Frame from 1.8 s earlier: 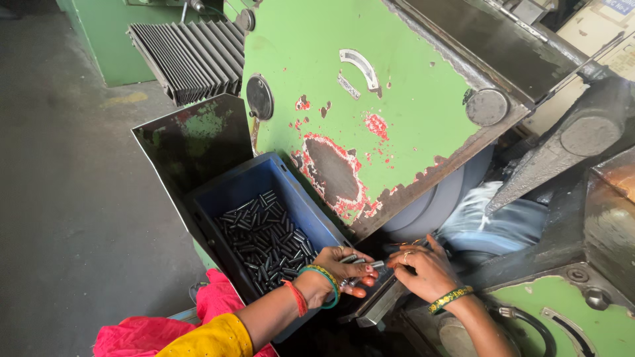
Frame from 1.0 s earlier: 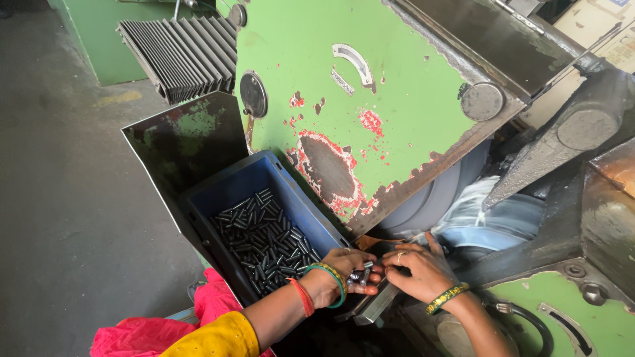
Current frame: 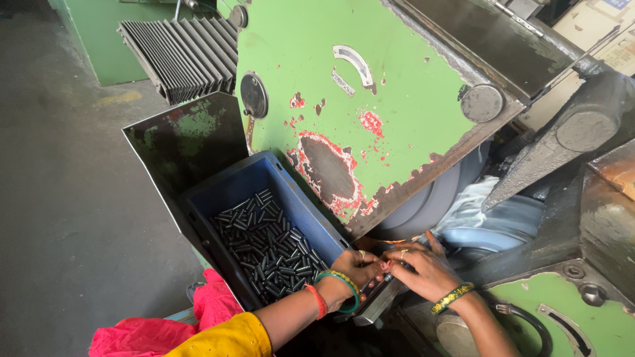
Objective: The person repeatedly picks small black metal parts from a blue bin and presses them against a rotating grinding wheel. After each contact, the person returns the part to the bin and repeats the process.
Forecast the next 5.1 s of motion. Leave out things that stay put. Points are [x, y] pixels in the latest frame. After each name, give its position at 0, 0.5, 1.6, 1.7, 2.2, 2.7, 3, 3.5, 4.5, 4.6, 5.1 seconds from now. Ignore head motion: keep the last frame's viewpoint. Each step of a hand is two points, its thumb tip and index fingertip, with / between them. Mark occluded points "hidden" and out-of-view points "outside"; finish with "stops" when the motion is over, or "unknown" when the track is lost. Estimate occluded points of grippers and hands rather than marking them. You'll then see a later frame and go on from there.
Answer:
handful of small metal pins: [369, 284] [357, 268] hidden hidden [319, 251] [348, 260] [372, 268] hidden hidden hidden [362, 263]
left hand: [387, 265]/[386, 273] [363, 272]/[367, 249] [385, 279]/[386, 274] [390, 275]/[389, 269] [323, 235]/[328, 240] [356, 266]/[361, 260] [372, 269]/[382, 261] [378, 269]/[388, 268] [384, 281]/[384, 275] [381, 275]/[385, 273] [370, 279]/[373, 244]

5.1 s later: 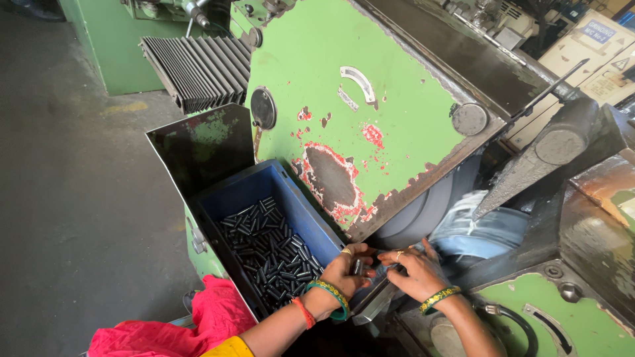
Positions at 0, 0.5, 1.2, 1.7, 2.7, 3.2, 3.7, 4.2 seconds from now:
left hand: [365, 281]/[368, 249] [368, 283]/[373, 269] [383, 281]/[384, 273] [371, 279]/[383, 264] [370, 248]/[371, 234] [292, 276]/[288, 254] [277, 305]/[283, 272] [274, 298]/[278, 261]
right hand: [389, 273]/[380, 255] [392, 266]/[382, 256] [394, 259]/[381, 251] [390, 274]/[380, 260] [386, 275]/[378, 260] [392, 266]/[382, 256] stops

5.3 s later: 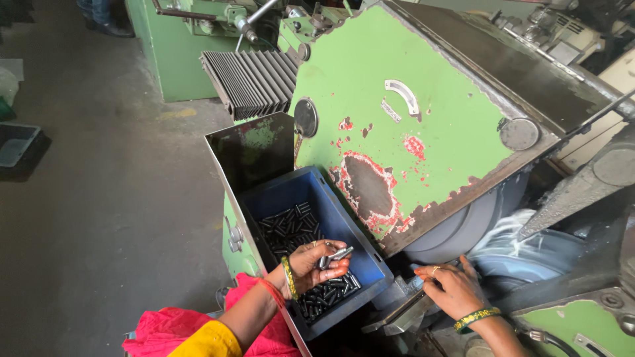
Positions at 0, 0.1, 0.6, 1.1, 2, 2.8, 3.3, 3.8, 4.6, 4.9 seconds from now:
handful of small metal pins: [334, 258] [338, 260] [391, 275] [396, 279] [378, 279] [382, 272] [384, 277] [401, 295] [375, 286] [383, 288]
left hand: [334, 250]/[341, 248] [339, 253]/[346, 250] [401, 288]/[402, 278] [409, 295]/[412, 287] [386, 278]/[388, 270] [401, 280]/[398, 277] [399, 286]/[400, 278] [406, 297]/[406, 292] [379, 270]/[390, 269] [395, 283]/[397, 279]

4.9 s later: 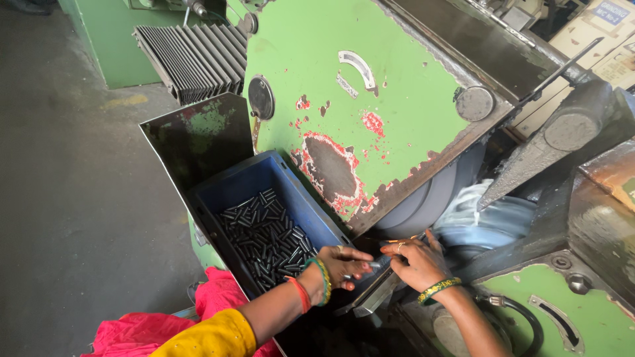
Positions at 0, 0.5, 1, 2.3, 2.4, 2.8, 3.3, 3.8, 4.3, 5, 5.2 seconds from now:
handful of small metal pins: [357, 270] [367, 277] [355, 267] [366, 279] [364, 275] [356, 263] [362, 260] [363, 266] [373, 270] [362, 266] [359, 266]
left hand: [369, 264]/[371, 260] [373, 256]/[381, 262] [354, 252]/[361, 248] [375, 257]/[380, 265] [373, 256]/[380, 261] [361, 265]/[365, 250] [377, 273]/[376, 261] [366, 251]/[377, 248] [373, 274]/[371, 267] [370, 260]/[383, 256] [356, 267]/[365, 254]
right hand: [394, 258]/[383, 250] [383, 272]/[383, 253] [386, 267]/[382, 251] [382, 267]/[379, 246] [383, 271]/[380, 249] [388, 266]/[382, 250] [390, 260]/[382, 249] [383, 272]/[380, 246] [389, 263]/[380, 246] [386, 272]/[381, 253] [388, 266]/[379, 246]

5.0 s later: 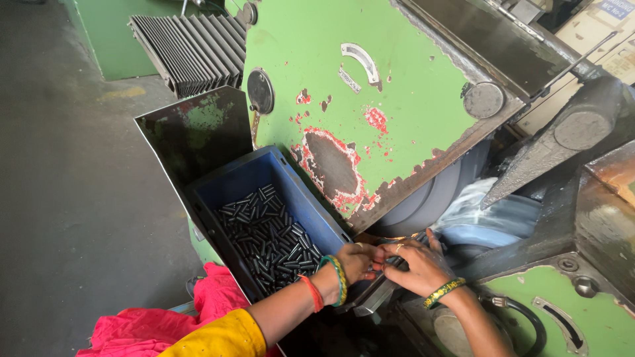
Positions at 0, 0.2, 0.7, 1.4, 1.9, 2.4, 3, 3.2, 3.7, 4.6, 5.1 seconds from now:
handful of small metal pins: [362, 265] [359, 264] [372, 273] [377, 260] hidden hidden hidden hidden hidden hidden hidden
left hand: [371, 258]/[384, 254] [356, 266]/[366, 252] [367, 273]/[373, 263] [374, 260]/[375, 253] [365, 286]/[364, 277] [377, 269]/[380, 259] [305, 257]/[290, 236] [304, 274]/[292, 241] [283, 271]/[282, 248] [285, 275]/[289, 253] [317, 252]/[308, 249]
right hand: [387, 270]/[382, 251] [389, 265]/[380, 245] [393, 259]/[382, 243] [389, 256]/[382, 246] [390, 263]/[379, 246] [389, 258]/[379, 244] [392, 262]/[384, 243] [390, 263]/[380, 245] [388, 264]/[379, 247] [388, 265]/[379, 248] [393, 264]/[385, 246]

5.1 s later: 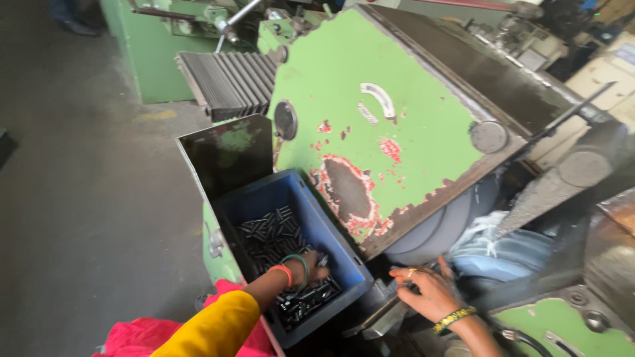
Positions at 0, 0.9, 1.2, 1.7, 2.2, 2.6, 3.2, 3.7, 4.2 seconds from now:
handful of small metal pins: [321, 261] [336, 255] [374, 290] [384, 286] [369, 297] [374, 297] [366, 292] [378, 297] [372, 302]
left hand: [326, 275]/[318, 271] [341, 266]/[345, 264] [378, 305]/[374, 289] [391, 298]/[387, 296] [371, 296]/[374, 294] [384, 299]/[381, 301] [369, 283]/[376, 282] [383, 304]/[381, 298] [381, 277]/[389, 282]
right hand: [400, 291]/[393, 273] [401, 287]/[393, 271] [402, 284]/[394, 273] [403, 280]/[392, 272] [396, 292]/[390, 281] [400, 286]/[392, 282] [394, 297]/[392, 287] [400, 290]/[393, 285] [392, 296]/[388, 280]

